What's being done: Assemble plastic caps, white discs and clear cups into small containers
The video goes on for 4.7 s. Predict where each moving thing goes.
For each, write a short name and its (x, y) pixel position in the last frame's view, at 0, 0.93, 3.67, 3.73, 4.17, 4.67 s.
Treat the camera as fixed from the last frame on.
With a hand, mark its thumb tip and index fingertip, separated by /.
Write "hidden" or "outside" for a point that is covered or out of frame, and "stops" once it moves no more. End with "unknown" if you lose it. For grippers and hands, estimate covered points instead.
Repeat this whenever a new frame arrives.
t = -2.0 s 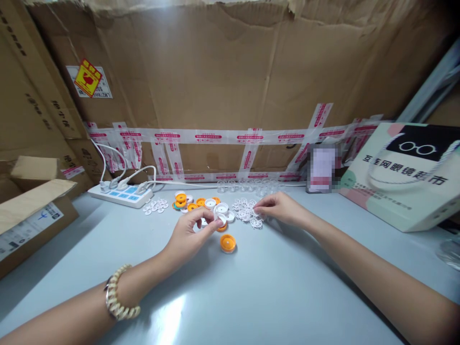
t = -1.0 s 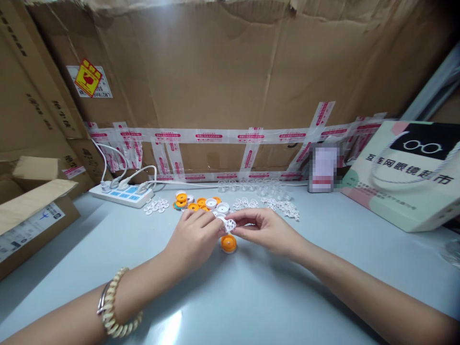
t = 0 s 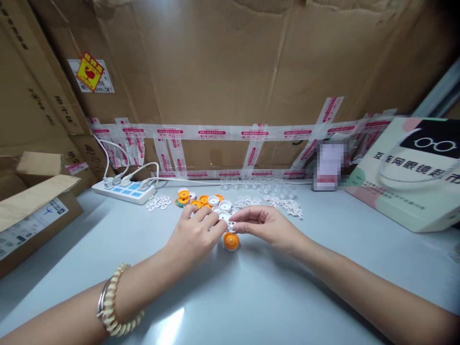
white disc holder insert: (226, 222) (228, 220) (232, 231) stops
left hand: (215, 222)/(218, 231) (227, 225)/(228, 224) (232, 237)/(232, 231) (232, 237)/(232, 230) (230, 236)/(232, 227) (230, 237)/(235, 231)
right hand: (231, 228)/(230, 222) (233, 218)/(233, 215) unknown

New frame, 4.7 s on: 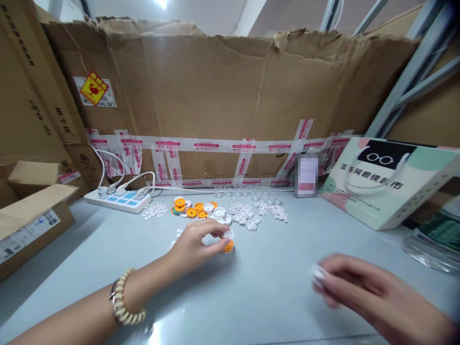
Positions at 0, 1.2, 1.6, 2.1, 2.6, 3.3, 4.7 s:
white disc holder insert: (229, 234) (225, 219) (221, 221) (220, 222) (223, 223) (224, 223) (224, 227)
white perforated disc: hidden (229, 217) (225, 221) (225, 224) (224, 231) stops
left hand: (228, 239)/(232, 234) (221, 226)/(227, 225) (218, 224)/(223, 212) (219, 224)/(227, 219) (222, 226)/(226, 222) (221, 227)/(230, 220) (223, 229)/(231, 224)

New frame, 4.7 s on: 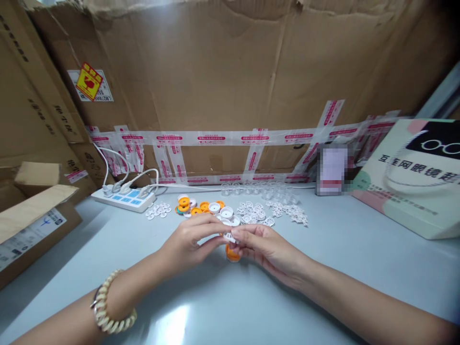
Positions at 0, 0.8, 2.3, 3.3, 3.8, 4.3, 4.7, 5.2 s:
white disc holder insert: (228, 237) (228, 229) (221, 220) (232, 228) (235, 229) (243, 223) (236, 242) (234, 242)
white perforated disc: (231, 239) (231, 230) (246, 217) (234, 229) (237, 229) (243, 223) (236, 242) (234, 242)
left hand: (226, 238)/(236, 232) (230, 235)/(232, 226) (224, 225)/(224, 213) (228, 234)/(236, 227) (232, 238)/(238, 234) (236, 261)/(234, 241) (235, 259)/(232, 252) (235, 257)/(231, 252)
right hand: (231, 231)/(226, 237) (234, 231)/(234, 235) (244, 214)/(253, 212) (235, 228)/(232, 221) (230, 234)/(236, 225) (240, 223)/(240, 218) (236, 243)/(230, 239) (236, 243)/(228, 241)

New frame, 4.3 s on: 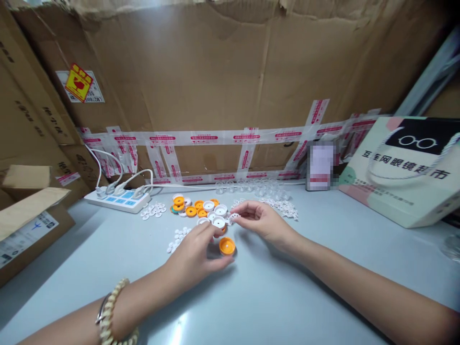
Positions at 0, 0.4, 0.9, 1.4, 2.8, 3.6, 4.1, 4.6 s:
white disc holder insert: (234, 218) (228, 237) (226, 238) (225, 241) (225, 243) (227, 242) (227, 242) (223, 235)
white perforated disc: (235, 218) (228, 237) (226, 238) hidden hidden (227, 242) (227, 242) (223, 235)
clear plastic cup: hidden hidden hidden hidden hidden (284, 191) (284, 190) (274, 172)
left hand: (229, 255)/(227, 237) (228, 254)/(225, 248) (228, 252)/(224, 247) (228, 253)/(223, 250) (230, 255)/(224, 249) (228, 257)/(229, 245) (228, 258)/(228, 245) (228, 249)/(226, 236)
right hand: (232, 219)/(232, 214) (228, 238)/(222, 235) (229, 238)/(220, 236) (227, 240)/(220, 242) (228, 245)/(219, 243) (287, 187)/(285, 180) (282, 195)/(281, 189) (278, 172)/(280, 163)

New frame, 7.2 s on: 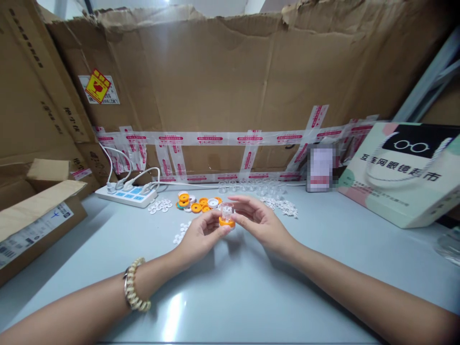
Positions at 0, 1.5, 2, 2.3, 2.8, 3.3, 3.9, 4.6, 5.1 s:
orange plastic cap: (226, 221) (280, 174) (310, 197) (335, 199) (345, 199) stops
white disc holder insert: (226, 214) (283, 169) (311, 192) (337, 194) (346, 194) stops
white perforated disc: (226, 214) (283, 169) (311, 192) (337, 194) (346, 194) stops
clear plastic cup: (226, 212) (284, 168) (312, 191) (338, 193) (347, 192) stops
small white round disc: hidden hidden hidden hidden hidden hidden hidden (180, 203) (207, 220)
left hand: (233, 226)/(230, 220) (227, 226)/(229, 222) (226, 228)/(230, 233) (227, 230)/(230, 236) (204, 203)/(214, 211) (206, 194)/(210, 199) (178, 190)/(177, 192) (183, 203)/(184, 207) (235, 238)/(241, 245)
right hand: (232, 214)/(229, 199) (277, 179)/(276, 176) (308, 198)/(317, 200) (331, 197)/(338, 195) (329, 170)/(339, 167) (294, 176)/(293, 176) (271, 190)/(270, 192) (265, 192)/(263, 196) (258, 203)/(256, 206)

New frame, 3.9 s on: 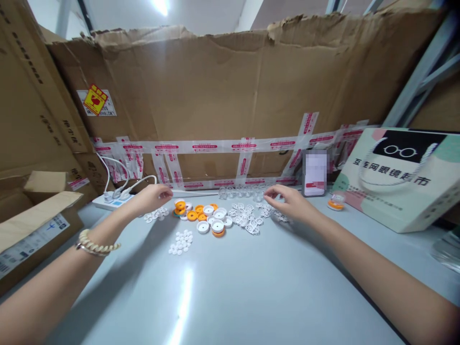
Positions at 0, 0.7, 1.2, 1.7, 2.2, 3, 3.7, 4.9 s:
small white round disc: hidden (176, 212) (202, 229) (232, 249) (232, 249) (232, 249) hidden (229, 246)
orange cap with center hole: (180, 205) (180, 205) (180, 205) (180, 205) (182, 206) (186, 204) (235, 245) (229, 246)
left hand: (175, 199)/(174, 201) (178, 212)/(180, 216) (230, 247)/(236, 254) (175, 218)/(178, 217) (182, 210)/(178, 206) (182, 206)/(182, 207) (229, 245)/(232, 250) (179, 227)/(182, 229)
right hand: (266, 197)/(266, 199) (259, 200)/(258, 204) (253, 211)/(251, 214) (246, 221)/(244, 224) (241, 232)/(241, 235) (242, 231)/(241, 233) (245, 234)/(243, 235) (233, 255)/(227, 243)

